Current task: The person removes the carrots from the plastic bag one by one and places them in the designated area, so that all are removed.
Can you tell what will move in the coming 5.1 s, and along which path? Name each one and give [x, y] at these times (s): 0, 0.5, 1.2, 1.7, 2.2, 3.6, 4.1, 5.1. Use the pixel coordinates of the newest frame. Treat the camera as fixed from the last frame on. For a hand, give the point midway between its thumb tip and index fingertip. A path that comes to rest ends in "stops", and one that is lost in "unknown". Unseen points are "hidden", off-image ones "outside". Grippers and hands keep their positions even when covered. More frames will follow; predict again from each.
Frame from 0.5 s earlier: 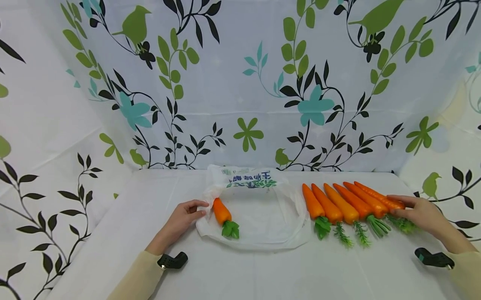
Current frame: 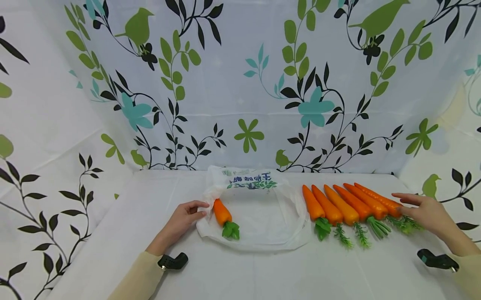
right hand: [388, 202] [372, 199] [341, 197] [313, 198] [286, 199] [232, 205] [222, 211] [222, 218]

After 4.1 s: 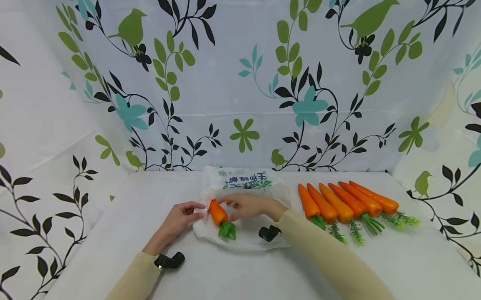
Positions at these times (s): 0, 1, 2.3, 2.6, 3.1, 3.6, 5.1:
orange carrot with broad leaves: [218, 213] [223, 212] [223, 211] [224, 211] [233, 209] [245, 210] [293, 211]
right hand: [218, 211] [218, 218] [218, 215] [219, 215] [227, 213] [240, 214] [292, 216]

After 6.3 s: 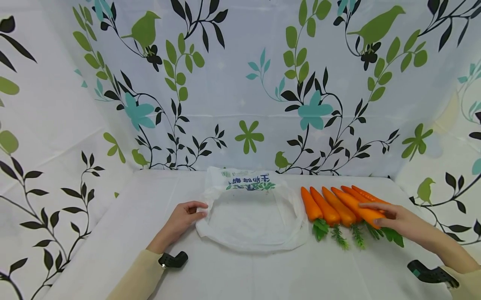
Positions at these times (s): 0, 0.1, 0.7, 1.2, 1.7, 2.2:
orange carrot with broad leaves: [362, 208] [368, 207] [390, 196] [402, 195] [391, 196] hidden

